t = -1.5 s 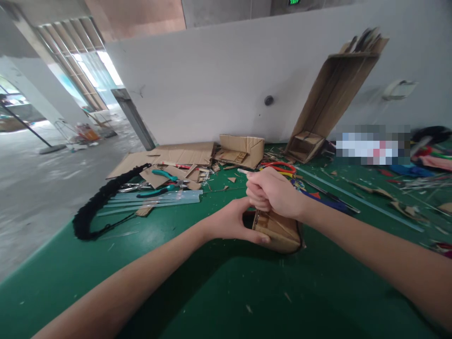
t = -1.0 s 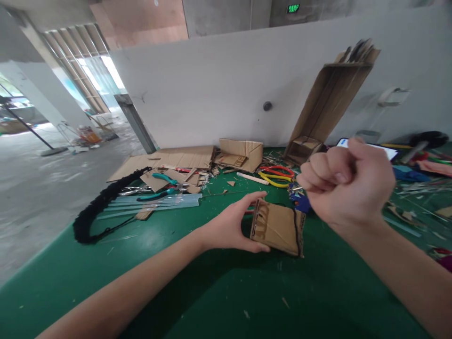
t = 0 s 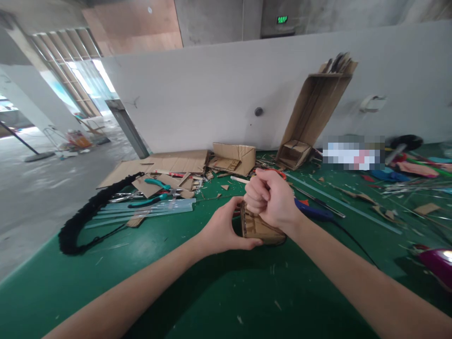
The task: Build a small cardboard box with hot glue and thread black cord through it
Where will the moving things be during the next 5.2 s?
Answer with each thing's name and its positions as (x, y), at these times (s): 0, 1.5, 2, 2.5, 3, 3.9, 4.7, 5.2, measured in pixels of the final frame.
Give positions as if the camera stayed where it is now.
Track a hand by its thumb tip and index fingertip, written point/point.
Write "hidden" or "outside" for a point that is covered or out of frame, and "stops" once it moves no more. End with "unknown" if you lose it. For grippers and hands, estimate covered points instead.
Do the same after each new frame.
small cardboard box with black cord: (263, 226) (261, 226) (250, 201) (240, 185) (243, 183) (234, 175) (231, 179) (243, 202)
left hand: (262, 245)/(254, 206) (261, 243)/(252, 206) (246, 221)/(248, 186) (234, 205)/(227, 165) (228, 195)/(225, 165) (221, 191)/(216, 164) (221, 199)/(217, 167) (229, 218)/(230, 184)
right hand: (253, 172)/(270, 197) (253, 170)/(268, 196) (249, 175)/(253, 177) (250, 169)/(250, 175) (254, 165)/(253, 171) (252, 173)/(244, 168) (249, 182)/(244, 169) (264, 155)/(259, 183)

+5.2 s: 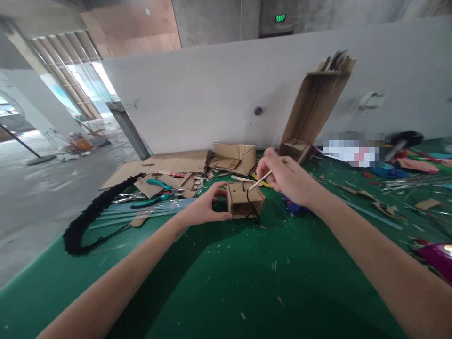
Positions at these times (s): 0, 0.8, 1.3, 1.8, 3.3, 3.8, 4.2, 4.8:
small cardboard box with black cord: (244, 201) (245, 201) (245, 202) (244, 202) (248, 208) (247, 202) (251, 211) (250, 211)
thin metal poking tool: (259, 181) hidden hidden hidden (273, 187) (249, 176) (248, 184) (248, 185)
left hand: (230, 216)/(231, 183) (231, 221)/(235, 186) (231, 221)/(235, 186) (230, 222)/(235, 186) (233, 192)/(236, 188) (248, 218)/(239, 185) (250, 225)/(243, 195) (249, 226)/(243, 197)
right hand: (264, 154)/(260, 181) (250, 216)/(247, 222) (248, 216)/(246, 223) (244, 217)/(243, 224) (265, 185)/(256, 198) (245, 168)/(242, 182) (243, 178)/(242, 193) (243, 181)/(242, 195)

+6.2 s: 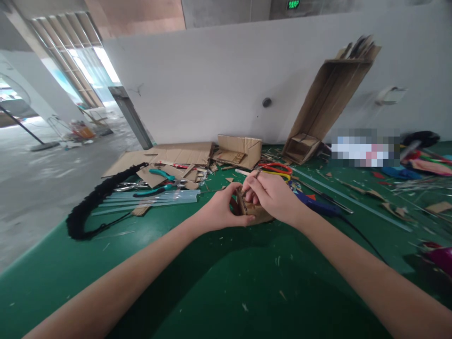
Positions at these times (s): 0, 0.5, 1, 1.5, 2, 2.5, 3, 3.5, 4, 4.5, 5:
small cardboard box with black cord: (255, 205) (254, 207) (255, 207) (257, 206) (260, 198) (255, 199) (255, 203) (258, 213) (257, 220) (256, 214) (258, 209)
thin metal poking tool: (254, 180) (246, 182) (251, 179) (280, 163) (319, 142) (309, 213) (288, 202) (291, 209) (295, 218) (288, 197) (282, 175)
left hand: (253, 220)/(248, 191) (256, 221)/(248, 199) (255, 220)/(247, 197) (257, 222)/(248, 198) (248, 219)/(249, 184) (247, 220)/(249, 187) (245, 215)/(243, 177) (242, 242)/(253, 194) (246, 239)/(260, 184) (241, 231)/(250, 180) (258, 219)/(258, 183)
right hand: (247, 178)/(246, 193) (241, 172)/(244, 192) (245, 171)/(245, 191) (239, 173)/(246, 196) (297, 137)/(292, 153) (294, 205)/(282, 222) (276, 192)/(276, 186) (278, 197)/(270, 195) (283, 208)/(279, 211) (308, 157)/(295, 174) (292, 146)/(272, 187)

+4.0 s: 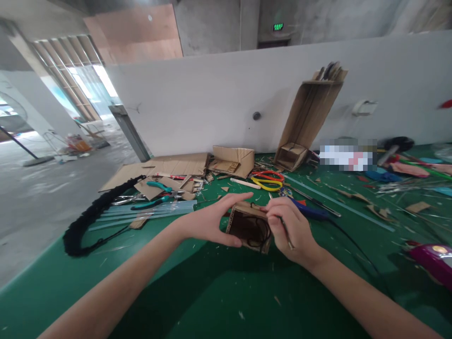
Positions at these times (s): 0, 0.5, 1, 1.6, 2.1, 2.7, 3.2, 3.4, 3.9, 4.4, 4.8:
small cardboard box with black cord: (249, 227) (249, 222) (250, 217) stops
thin metal poking tool: (282, 224) (274, 205) (267, 185) (269, 190) hidden hidden hidden hidden hidden (261, 209) hidden
left hand: (240, 246)/(251, 193) (236, 238)/(243, 189) (250, 226)/(250, 193) (255, 228)/(241, 199) (256, 227)/(236, 226) (257, 227)/(250, 221) (257, 228)/(252, 216) stops
right hand: (272, 215)/(267, 218) (288, 169)/(279, 184) (274, 161)/(259, 197) (263, 172)/(262, 191) (260, 175)/(257, 198) (247, 179)/(251, 202) (262, 174)/(264, 195) (272, 167)/(273, 190) (258, 178)/(261, 201) (270, 172)/(274, 190) (260, 176)/(265, 196)

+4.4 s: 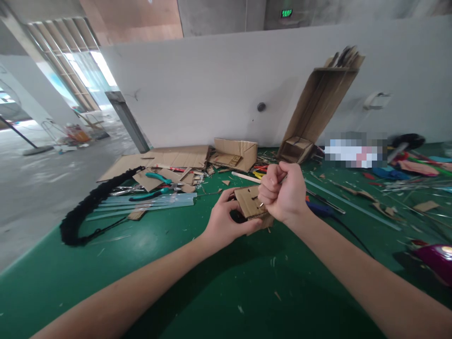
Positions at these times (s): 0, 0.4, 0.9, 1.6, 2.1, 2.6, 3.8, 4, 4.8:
right hand: (275, 164)/(280, 183) (265, 168)/(270, 189) (263, 171)/(270, 190) (258, 173)/(266, 191) (268, 169)/(273, 186) (250, 173)/(260, 188) (251, 177)/(259, 197) (253, 182)/(258, 205) (250, 181)/(255, 194)

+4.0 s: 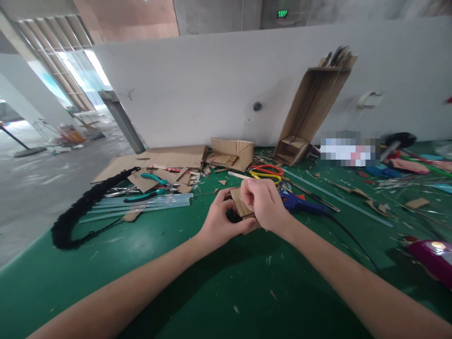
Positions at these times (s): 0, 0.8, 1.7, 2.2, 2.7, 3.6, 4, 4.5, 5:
thin metal poking tool: hidden hidden (287, 188) hidden hidden (301, 172) (288, 176) (276, 183) (267, 187)
left hand: (254, 220)/(246, 216) (255, 220)/(249, 212) (254, 219)/(249, 210) (254, 219)/(249, 211) (256, 224)/(248, 214) (253, 220)/(234, 216) (254, 225)/(234, 196) (252, 221)/(244, 196) (252, 222)/(243, 191)
right hand: (247, 181)/(252, 205) (245, 180)/(250, 193) (284, 161)/(280, 190) (268, 174)/(266, 197) (257, 179)/(258, 204) (303, 141)/(289, 174) (288, 145)/(282, 176) (243, 185)/(244, 201) (250, 190)/(251, 193)

